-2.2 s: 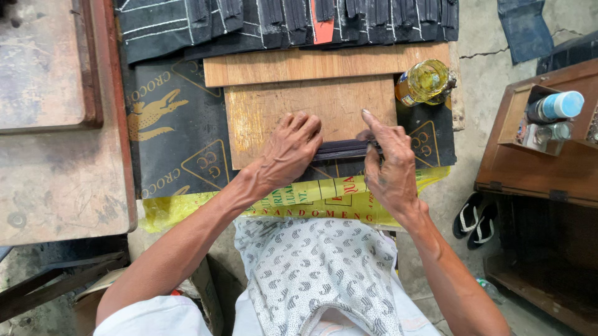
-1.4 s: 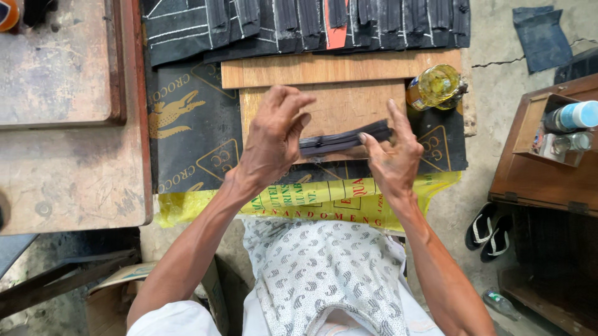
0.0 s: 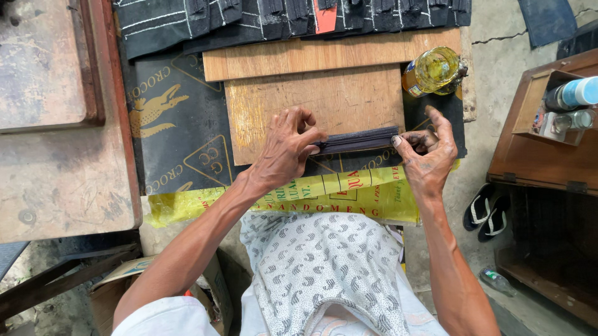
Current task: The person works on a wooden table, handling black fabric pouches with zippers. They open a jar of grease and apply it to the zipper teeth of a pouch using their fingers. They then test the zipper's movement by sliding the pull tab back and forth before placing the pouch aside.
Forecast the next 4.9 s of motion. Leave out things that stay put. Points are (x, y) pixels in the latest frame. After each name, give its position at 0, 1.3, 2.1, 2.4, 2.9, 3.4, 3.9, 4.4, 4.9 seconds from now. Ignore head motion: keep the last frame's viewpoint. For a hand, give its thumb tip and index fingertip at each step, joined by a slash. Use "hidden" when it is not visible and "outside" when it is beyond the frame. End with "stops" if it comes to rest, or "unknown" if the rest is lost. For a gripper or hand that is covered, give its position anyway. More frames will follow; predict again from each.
left hand: (315, 151)/(324, 140) (301, 158)/(346, 154) (304, 154)/(345, 153) (300, 155)/(347, 153) (305, 156)/(347, 153) (307, 158)/(349, 151) (315, 154)/(340, 115) (298, 126)/(311, 97) (298, 125)/(303, 96)
right hand: (395, 138)/(427, 108) (393, 146)/(421, 117) (457, 146)/(483, 113) (463, 104)/(439, 77) (476, 90)/(460, 68) (555, 109)/(549, 96) (391, 198)/(403, 147) (370, 204)/(373, 149) (338, 201)/(320, 155)

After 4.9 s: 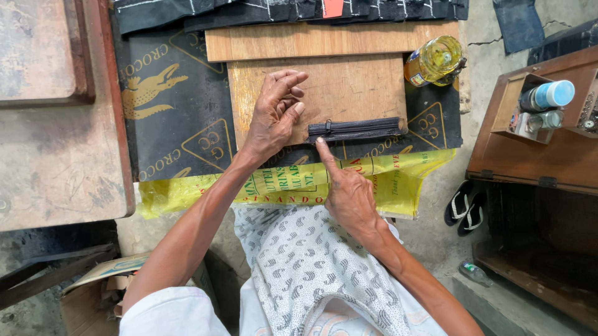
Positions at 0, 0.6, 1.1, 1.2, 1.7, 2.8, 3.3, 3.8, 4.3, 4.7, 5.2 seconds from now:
left hand: (303, 107)/(309, 77) (295, 110)/(314, 83) (304, 125)/(317, 87) (305, 123)/(319, 86) (302, 124)/(319, 88) (301, 125)/(317, 93) (302, 125)/(319, 96) (301, 125)/(317, 96) (297, 122)/(314, 98) (321, 130)/(332, 125) (325, 135)/(325, 135)
right hand: (339, 185)/(324, 138) (332, 190)/(316, 140) (328, 185)/(314, 138) (328, 187)/(313, 138) (346, 186)/(337, 139) (392, 172)/(383, 137) (408, 176)/(397, 131) (405, 177)/(399, 132) (365, 180)/(356, 138) (340, 181)/(323, 140) (320, 195)/(315, 143)

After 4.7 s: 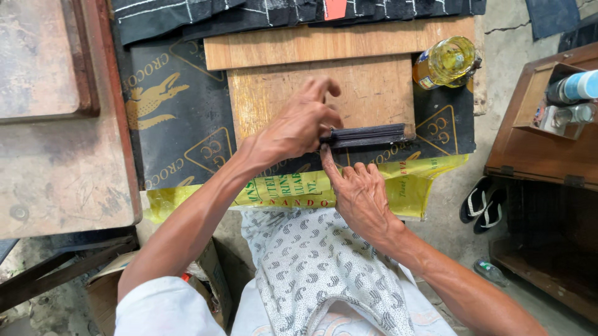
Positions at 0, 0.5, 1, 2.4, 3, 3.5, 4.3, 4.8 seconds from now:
black zipper strip: (361, 136) (366, 139) (360, 139) outside outside outside (133, 20) outside
left hand: (324, 135)/(336, 130) (328, 140)/(329, 140) (313, 142)/(340, 134) outside outside outside (165, 62)/(162, 45) (32, 4)/outside
right hand: (344, 187)/(327, 145) (323, 202)/(318, 148) (391, 154)/(418, 98) outside outside outside outside outside

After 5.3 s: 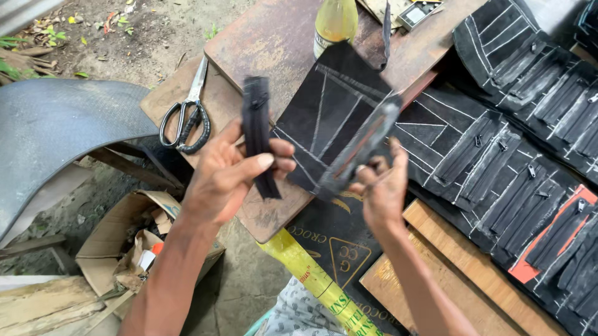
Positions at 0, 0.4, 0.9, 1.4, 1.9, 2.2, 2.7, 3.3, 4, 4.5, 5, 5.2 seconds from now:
black zipper strip: (259, 137) (330, 124) (383, 160) stops
black fabric pouch panel with slot: (335, 119) (323, 148) (377, 152) stops
left hand: (269, 162)/(271, 124) (324, 136)/(334, 114) (311, 140)/(317, 124) outside outside outside outside outside outside outside outside outside
right hand: (364, 168)/(398, 135) (353, 180)/(392, 152) (392, 275)/(413, 240) outside outside outside outside outside outside outside outside outside

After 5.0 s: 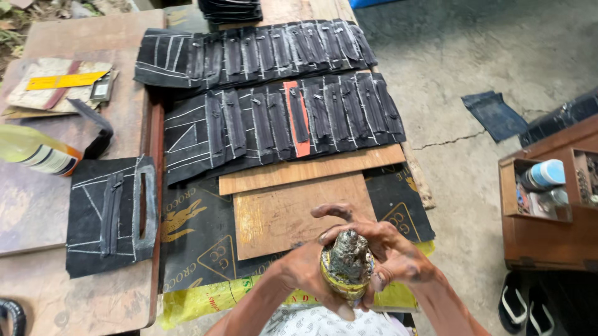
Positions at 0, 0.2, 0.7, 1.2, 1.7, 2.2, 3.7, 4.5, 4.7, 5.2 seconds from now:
glass jar of yellow grease: (342, 274) (334, 255) (316, 216) (307, 219) (310, 213) (314, 228) (330, 233) (328, 217) (325, 223) (325, 218)
crusty yellow jar lid: (349, 259) (342, 242) (320, 209) (311, 207) (314, 197) (317, 216) (336, 211) (329, 201) (327, 199) (336, 201)
left hand: (352, 305)/(374, 255) (351, 288)/(358, 253) (336, 226)/(307, 190) (332, 218)/(303, 190) (329, 232)/(315, 193) (325, 250)/(325, 206) (347, 264)/(344, 212) (347, 238)/(339, 201) (337, 241)/(346, 213) (342, 237)/(327, 190)
right hand: (379, 272)/(345, 219) (367, 266)/(333, 222) (317, 239)/(324, 189) (313, 228)/(322, 188) (330, 244)/(325, 220) (338, 228)/(337, 212) (354, 252)/(357, 232) (348, 231)/(337, 196) (345, 219)/(337, 194) (355, 194)/(344, 184)

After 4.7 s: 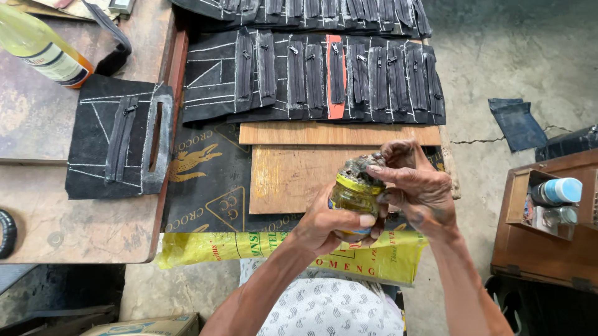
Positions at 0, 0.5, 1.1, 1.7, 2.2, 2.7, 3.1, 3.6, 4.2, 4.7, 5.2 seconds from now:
glass jar of yellow grease: (354, 200) (353, 195) (352, 188) (349, 196) (346, 191) (346, 187) (350, 196) (348, 204) (342, 202) (336, 205) (342, 205)
crusty yellow jar lid: (363, 175) (367, 180) (362, 172) (357, 176) (354, 174) (354, 169) (360, 178) (360, 189) (352, 187) (343, 184) (352, 187)
left hand: (367, 221)/(377, 194) (367, 218)/(362, 166) (372, 199)/(353, 155) (363, 225)/(369, 183) (363, 208)/(353, 165) (359, 201)/(349, 158) (365, 209)/(355, 163) (365, 232)/(368, 177) (357, 232)/(360, 178) (344, 234)/(365, 197) (348, 234)/(362, 194)
right hand: (377, 199)/(376, 172) (388, 176)/(380, 163) (374, 198)/(370, 169) (376, 200)/(384, 184) (376, 188)/(382, 161) (378, 192)/(374, 178) (378, 200)/(377, 195) (373, 219)/(379, 197) (372, 206)/(380, 188) (374, 207)/(372, 191) (376, 192)/(375, 188)

